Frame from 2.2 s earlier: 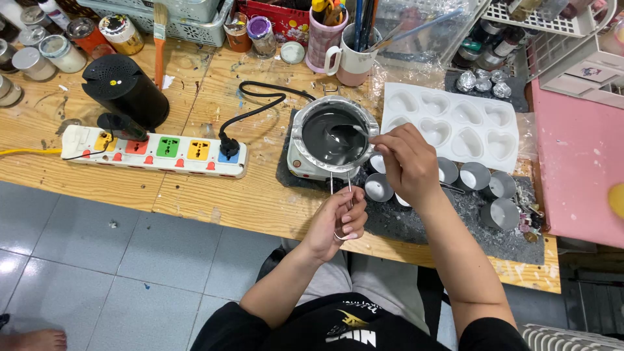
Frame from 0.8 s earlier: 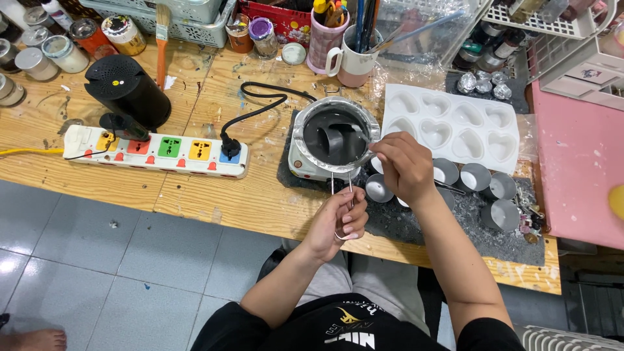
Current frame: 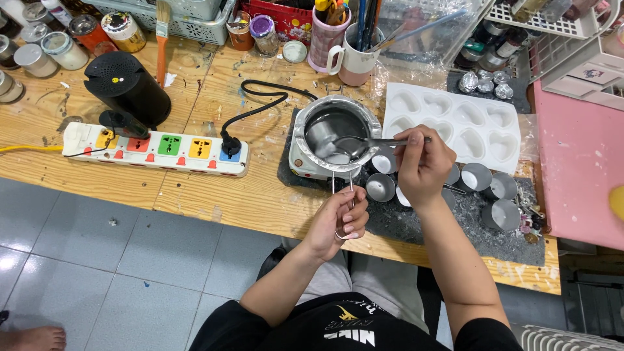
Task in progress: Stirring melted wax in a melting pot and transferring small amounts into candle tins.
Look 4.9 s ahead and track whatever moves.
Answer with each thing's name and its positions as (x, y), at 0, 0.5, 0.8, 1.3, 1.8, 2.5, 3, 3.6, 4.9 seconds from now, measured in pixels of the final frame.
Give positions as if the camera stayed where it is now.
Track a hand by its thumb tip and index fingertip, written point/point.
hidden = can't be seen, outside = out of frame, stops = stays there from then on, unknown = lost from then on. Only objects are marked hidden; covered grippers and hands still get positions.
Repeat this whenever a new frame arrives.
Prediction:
metal spoon: (376, 143) (371, 137) (367, 136) (374, 131) (378, 135) (373, 143) (372, 152) (372, 127) (363, 137)
small round metal candle tin: (336, 158) (328, 133) (331, 142) (333, 145) (334, 143) (332, 145) (340, 137) (337, 136) (335, 142)
right hand: (415, 130)/(401, 137) (391, 148)/(387, 147) (391, 141)/(384, 143) (413, 127)/(400, 131) (410, 129)/(398, 132) (404, 141)/(392, 143) (404, 155)/(395, 156) (402, 136)/(392, 136) (396, 141)/(386, 141)

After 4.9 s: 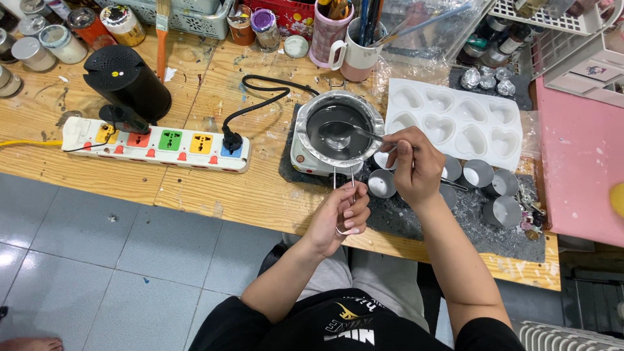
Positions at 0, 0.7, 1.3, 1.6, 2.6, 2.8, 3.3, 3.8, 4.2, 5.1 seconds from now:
metal spoon: (367, 134) (380, 129) (388, 130) (371, 135) (376, 127) (383, 128) (377, 139) (382, 129) (376, 138) (390, 125)
small round metal candle tin: (337, 138) (338, 137) (338, 137) (337, 138) (336, 138) (335, 139) (333, 147) (330, 148) (323, 133) (332, 138)
right hand: (400, 138)/(389, 138) (416, 138)/(405, 136) (427, 138)/(412, 137) (408, 141)/(395, 140) (398, 128)/(389, 131) (414, 124)/(401, 127) (405, 132)/(393, 137) (403, 113)/(389, 125) (404, 116)/(390, 128) (420, 127)/(410, 129)

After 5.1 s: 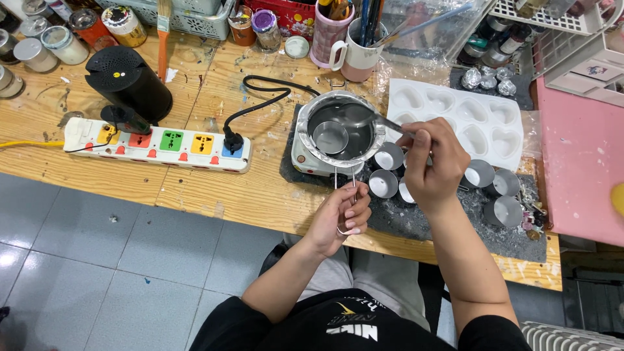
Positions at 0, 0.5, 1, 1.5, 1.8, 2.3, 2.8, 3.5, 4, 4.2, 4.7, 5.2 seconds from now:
metal spoon: (388, 124) (350, 155) (347, 163) (360, 105) (330, 112) (375, 111) (355, 115) (325, 127) (374, 111) (374, 113) (375, 119) (359, 155)
small round metal candle tin: (331, 137) (329, 139) (330, 141) (330, 143) (331, 144) (347, 144) (339, 146) (351, 142) (356, 133) (352, 141) (329, 132) (344, 118)
left hand: (352, 187)/(362, 196) (350, 185)/(361, 196) (349, 186)/(360, 203) (346, 184)/(354, 197) (345, 184)/(347, 198) (345, 183)/(349, 197) (348, 184)/(353, 197) (344, 182)/(345, 194) (331, 177)/(334, 190) (332, 177)/(335, 190) (332, 177)/(338, 190) (335, 177)/(343, 191)
right hand: (418, 126)/(408, 127) (367, 169)/(364, 162) (378, 196)/(359, 186) (365, 114)/(370, 115) (337, 108)/(342, 107) (382, 101)/(392, 107) (363, 72)/(372, 83) (333, 116)/(333, 112) (394, 110)/(382, 108) (400, 120)/(391, 112) (392, 129)/(392, 120) (367, 155)/(378, 157)

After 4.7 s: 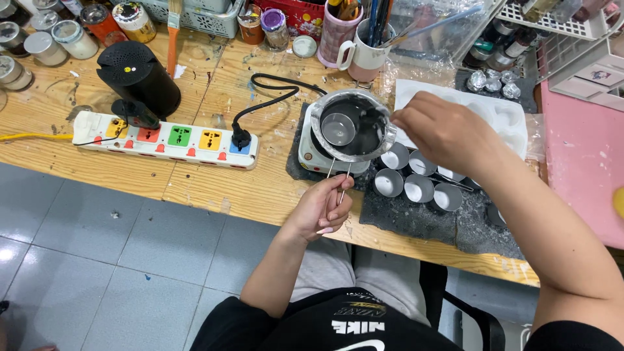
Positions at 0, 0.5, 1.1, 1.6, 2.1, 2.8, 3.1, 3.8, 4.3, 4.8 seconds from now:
metal spoon: (384, 117) (368, 152) (371, 119) (378, 100) (355, 110) (386, 103) (386, 107) (388, 102) (392, 106) (386, 146)
small round metal candle tin: (338, 129) (354, 116) (363, 136) (352, 140) (346, 139) (365, 138) (371, 133) (370, 140) (366, 143) (367, 136)
left hand: (339, 174)/(344, 187) (341, 174)/(349, 188) (336, 172)/(349, 186) (302, 165)/(312, 156) (290, 157)/(303, 147) (312, 178)/(319, 162) (332, 194)/(342, 180) (343, 195)/(355, 203) (348, 193)/(363, 205) (360, 199)/(372, 205)
right hand: (401, 127)/(401, 118) (375, 152)/(386, 154) (378, 104)/(380, 115) (384, 95)/(393, 97) (362, 113)/(363, 111) (403, 84)/(394, 94) (399, 110)/(398, 108) (407, 104)/(405, 103) (418, 100)/(409, 104) (412, 132)/(405, 139)

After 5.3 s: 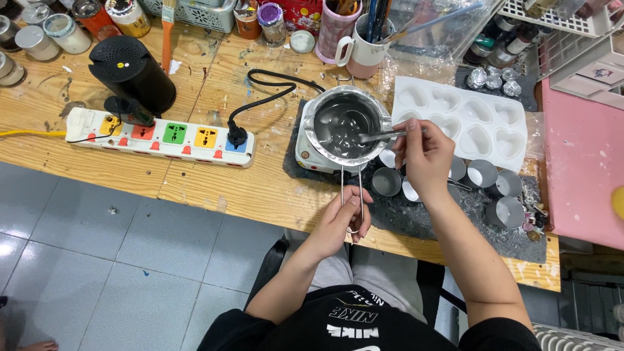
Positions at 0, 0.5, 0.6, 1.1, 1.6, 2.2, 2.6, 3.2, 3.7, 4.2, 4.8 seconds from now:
metal spoon: (380, 136) (382, 121) (376, 125) (373, 130) (387, 134) (399, 119) (389, 136) (401, 110) (384, 130) (412, 114) (381, 126)
small round metal candle tin: (353, 125) (346, 124) (346, 125) (350, 134) (346, 142) (341, 135) (339, 138) (345, 128) (343, 131) stops
right hand: (412, 123)/(397, 130) (393, 140)/(394, 135) (385, 143)/(386, 137) (391, 139)/(390, 140) (421, 118)/(406, 128) (447, 120)/(430, 126) (420, 118)/(405, 131) (444, 118)/(429, 118) (420, 115)/(405, 124) (463, 116)/(447, 119) (419, 110)/(403, 119)

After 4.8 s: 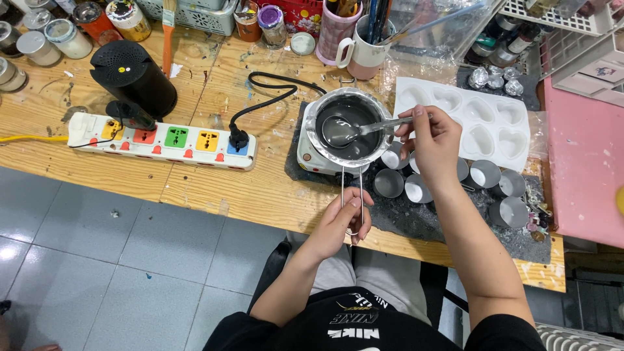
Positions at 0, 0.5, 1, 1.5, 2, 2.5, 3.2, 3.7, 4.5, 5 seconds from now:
metal spoon: (380, 125) (414, 114) (378, 128) (380, 132) (390, 119) (403, 109) (398, 122) (377, 149) (383, 141) (370, 135)
small round metal candle tin: (338, 131) (338, 132) (346, 126) (330, 139) (346, 120) (356, 108) (350, 127) (342, 143) (337, 135) (342, 128)
right hand: (418, 108)/(402, 118) (466, 115)/(450, 121) (399, 128)/(393, 131) (415, 113)/(399, 125) (439, 103)/(419, 113) (458, 94)/(436, 104) (446, 105)/(426, 114) (407, 159)/(400, 160) (404, 166)/(407, 162) (386, 139)/(382, 140)

